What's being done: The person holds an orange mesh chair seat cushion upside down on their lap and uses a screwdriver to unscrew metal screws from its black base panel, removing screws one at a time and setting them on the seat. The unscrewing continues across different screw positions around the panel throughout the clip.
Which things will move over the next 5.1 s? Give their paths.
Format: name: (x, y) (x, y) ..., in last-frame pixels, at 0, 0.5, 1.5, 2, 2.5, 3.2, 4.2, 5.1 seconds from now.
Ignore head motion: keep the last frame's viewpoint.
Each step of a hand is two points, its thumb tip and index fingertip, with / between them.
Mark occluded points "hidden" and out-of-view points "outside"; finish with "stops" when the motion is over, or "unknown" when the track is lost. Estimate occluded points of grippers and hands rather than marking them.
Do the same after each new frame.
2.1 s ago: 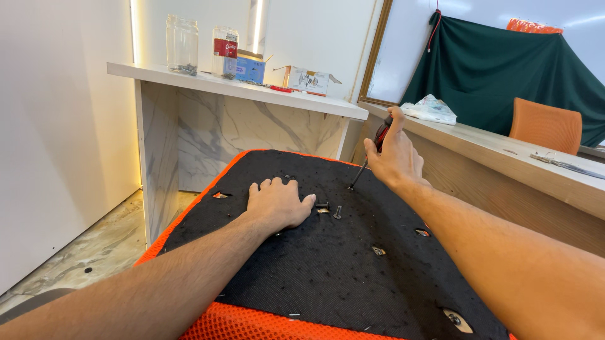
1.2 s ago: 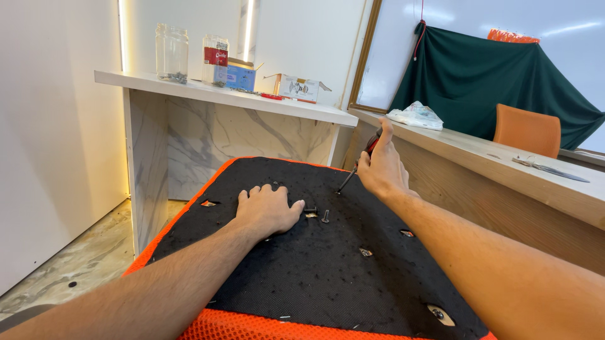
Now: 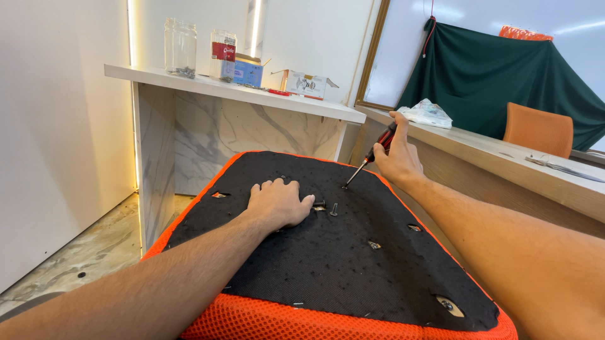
red and black screwdriver: (373, 154) (362, 144) (358, 141) (366, 143) (367, 144) (368, 147) (374, 152) (384, 150)
left hand: (310, 200)/(293, 192) (312, 201)/(296, 191) (313, 201)/(296, 191) (313, 201)/(296, 192) (313, 201)/(296, 192) (312, 201)/(295, 193) (313, 202)/(296, 193) (337, 221)/(345, 212)
right hand: (378, 147)/(394, 113) (362, 143)/(376, 105) (353, 144)/(362, 105) (360, 144)/(376, 105) (361, 144)/(378, 108) (366, 143)/(382, 108) (371, 133)/(393, 124) (407, 154)/(393, 165)

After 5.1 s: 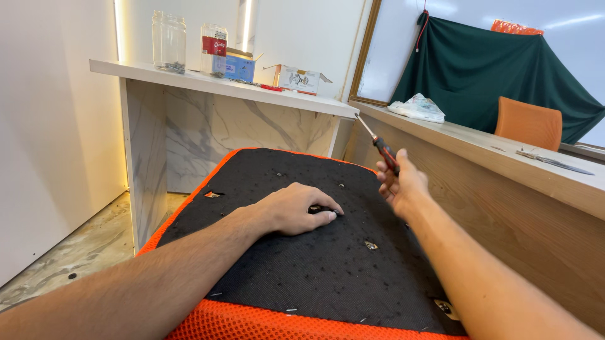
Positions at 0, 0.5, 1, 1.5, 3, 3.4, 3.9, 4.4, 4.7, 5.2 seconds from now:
red and black screwdriver: (381, 146) (385, 171) (383, 172) (382, 176) (380, 177) (379, 178) (378, 176) (373, 181) (384, 182) (358, 183)
orange mesh seat cushion with black base: (317, 244) (319, 249) (312, 248) (312, 248) (312, 248) (312, 248) (312, 248) (313, 249) (315, 249) (327, 250)
dark metal screw: (336, 213) (334, 213) (311, 199) (239, 160) (225, 190) (226, 188) (224, 184) (229, 187) (226, 183) (245, 192)
left hand: (332, 219)/(340, 210) (333, 217)/(331, 210) (309, 203)/(306, 198) (237, 165)/(243, 164) (220, 193)/(225, 187) (222, 193)/(233, 185) (222, 194)/(225, 182) (227, 193)/(229, 188) (229, 189)/(228, 179) (249, 200)/(246, 190)
right hand: (404, 151)/(389, 162) (401, 174)/(389, 183) (402, 174)/(387, 182) (402, 175)/(387, 184) (400, 173)/(391, 181) (400, 173)/(391, 181) (399, 173)/(390, 180) (401, 171)/(391, 184) (413, 170)/(408, 183) (370, 168)/(362, 175)

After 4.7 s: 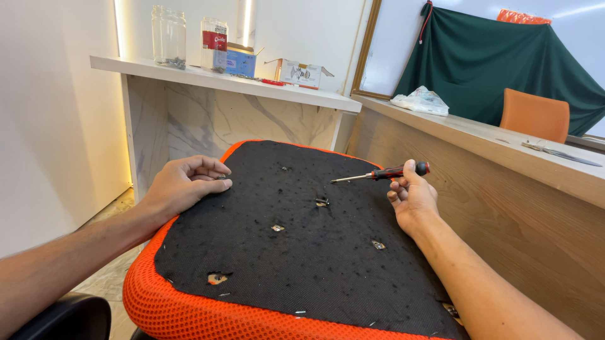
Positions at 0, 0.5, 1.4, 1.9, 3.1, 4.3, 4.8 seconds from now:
red and black screwdriver: (383, 174) (356, 176) (309, 168) (307, 152) (306, 140) (275, 128) (246, 127)
orange mesh seat cushion with black base: (314, 241) (326, 242) (338, 242) (345, 245) (342, 246) (340, 246) (336, 243)
dark metal screw: (224, 177) (243, 185) (236, 179) (258, 191) (255, 191) (251, 194) (246, 195)
left hand: (227, 183)/(226, 173) (247, 193)/(245, 183) (234, 188)/(239, 178) (259, 201)/(259, 188) (253, 201)/(255, 193) (255, 201)/(252, 197) (256, 201)/(249, 200)
right hand: (412, 161)/(407, 175) (369, 160)/(360, 167) (321, 149)/(323, 154) (306, 135)/(321, 140) (298, 129)/(330, 110) (258, 130)/(293, 100) (238, 128)/(237, 69)

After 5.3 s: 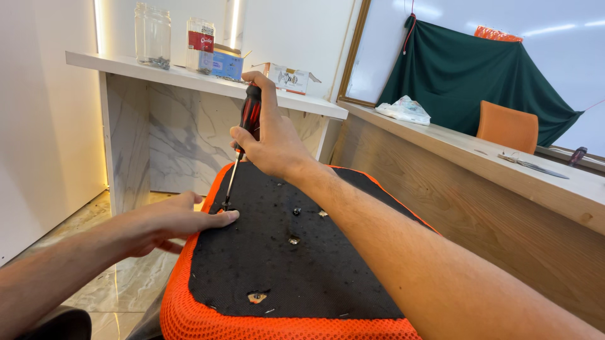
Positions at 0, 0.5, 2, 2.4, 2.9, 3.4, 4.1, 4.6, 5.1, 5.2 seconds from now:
red and black screwdriver: (245, 137) (232, 134) (233, 129) (225, 125) (214, 126) (236, 130) (234, 127) (232, 129) (243, 131) (243, 132)
orange mesh seat cushion with black base: (317, 247) (323, 248) (305, 250) (304, 247) stops
dark metal screw: (226, 207) (232, 205) (225, 196) (224, 195) stops
left hand: (237, 215)/(220, 221) (227, 264)/(199, 290) (227, 199)/(225, 193) (225, 199)/(222, 196) stops
right hand: (234, 130)/(246, 75) (215, 134)/(219, 66) (214, 133)/(234, 68) (211, 134)/(225, 66) (203, 128)/(211, 64) (227, 124)/(249, 69) (222, 125)/(243, 74) (220, 125)/(241, 71) (237, 125)/(257, 76) (238, 130)/(258, 79)

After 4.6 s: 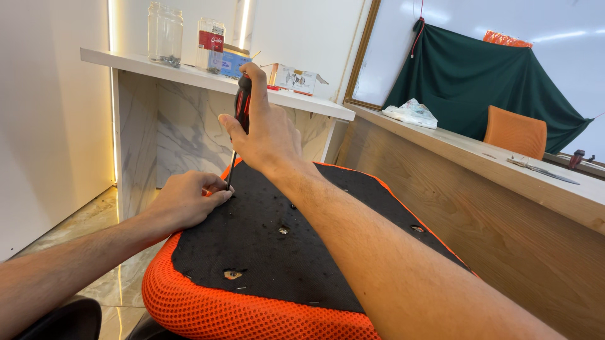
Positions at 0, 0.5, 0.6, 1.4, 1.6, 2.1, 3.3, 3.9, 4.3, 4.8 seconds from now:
red and black screwdriver: (239, 125) (250, 127) (250, 129) (246, 128) (253, 130) (258, 134) (229, 120) (241, 125) (238, 124) (226, 123)
right hand: (228, 121)/(250, 69) (244, 121)/(265, 74) (245, 126)/(266, 77) (238, 122)/(252, 74) (242, 122)/(268, 76) (251, 126)/(280, 83) (220, 122)/(235, 67) (235, 126)/(251, 65) (234, 125)/(251, 68) (219, 134)/(224, 67)

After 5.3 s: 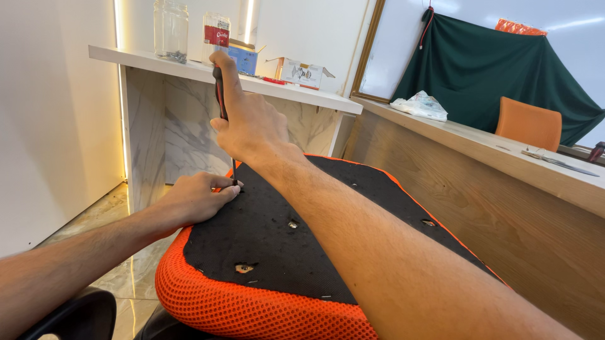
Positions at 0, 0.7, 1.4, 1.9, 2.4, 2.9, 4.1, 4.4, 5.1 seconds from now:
red and black screwdriver: (224, 116) (241, 119) (235, 113) (236, 109) (236, 104) (237, 103) (250, 108) (259, 112) (254, 112)
left hand: (236, 191)/(237, 188) (237, 192)/(237, 189) (238, 187)/(240, 185) (239, 185)/(240, 183) (236, 179)/(226, 175) (237, 182)/(228, 175) (238, 181)/(234, 177) stops
right hand: (215, 125)/(218, 60) (234, 121)/(247, 56) (222, 119)/(237, 55) (223, 108)/(237, 43) (226, 100)/(241, 31) (230, 104)/(241, 38) (242, 111)/(263, 52) (252, 117)/(274, 64) (241, 110)/(261, 51)

